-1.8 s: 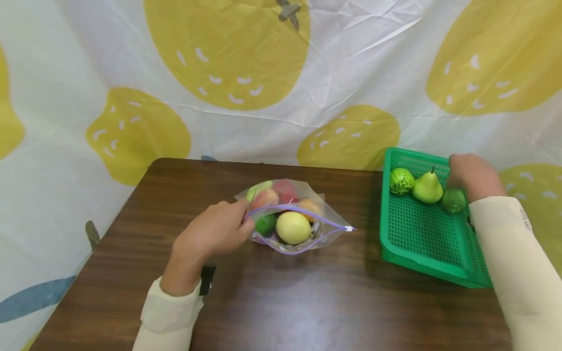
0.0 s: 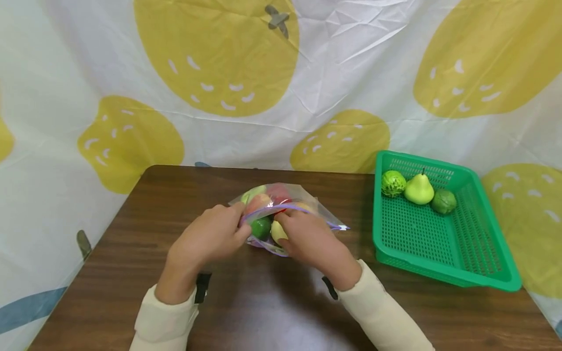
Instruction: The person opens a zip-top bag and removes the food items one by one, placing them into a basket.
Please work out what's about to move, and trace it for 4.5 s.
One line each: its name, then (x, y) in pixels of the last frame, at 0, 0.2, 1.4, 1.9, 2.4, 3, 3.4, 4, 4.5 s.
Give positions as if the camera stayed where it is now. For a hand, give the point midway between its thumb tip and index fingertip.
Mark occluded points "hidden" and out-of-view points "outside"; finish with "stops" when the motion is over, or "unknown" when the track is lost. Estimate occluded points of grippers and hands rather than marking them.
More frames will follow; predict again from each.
pale yellow round pear: (284, 230) (283, 231) (283, 232) (281, 234) (280, 235) (279, 234) (284, 234) (295, 229) hidden
right hand: (276, 229) (277, 229) (277, 224) (277, 229) (277, 233) (275, 234) (280, 233) (291, 227) unknown

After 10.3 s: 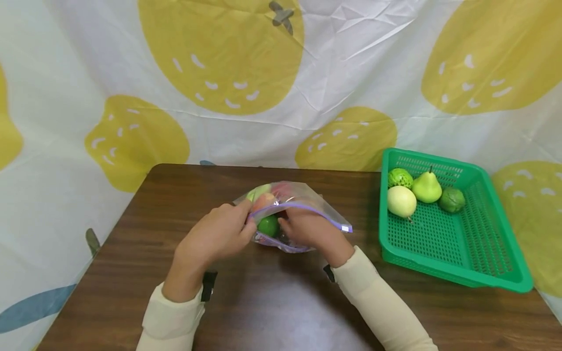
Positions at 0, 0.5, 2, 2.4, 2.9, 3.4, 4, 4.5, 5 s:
round orange-red mottled fruit: hidden hidden (293, 217) (288, 223) (287, 227) (291, 229) (298, 218) (323, 206) (370, 178)
right hand: (274, 206) (282, 203) (285, 213) (280, 215) (280, 222) (282, 226) (286, 216) (310, 206) (353, 181)

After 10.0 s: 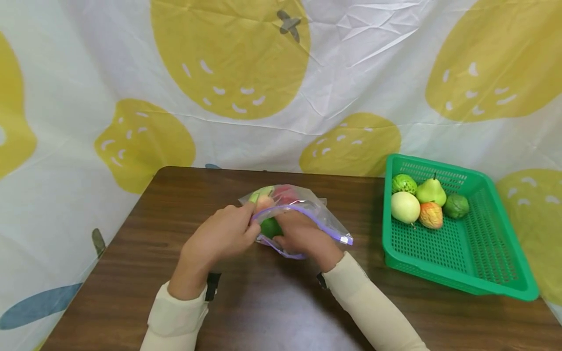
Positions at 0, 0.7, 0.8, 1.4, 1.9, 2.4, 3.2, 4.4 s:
smooth green avocado: (273, 227) (273, 229) (274, 229) (277, 229) (281, 229) (286, 232) (294, 233) (363, 204)
right hand: (268, 223) (271, 226) (271, 226) (272, 223) (277, 227) (283, 231) (285, 227) (349, 205)

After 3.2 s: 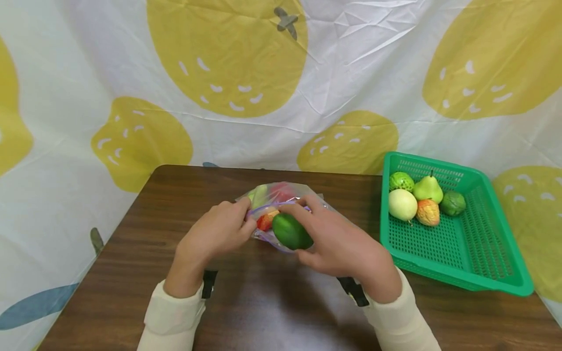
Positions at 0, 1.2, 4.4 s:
smooth green avocado: (292, 231) (361, 202) hidden
right hand: (283, 225) (347, 203) unknown

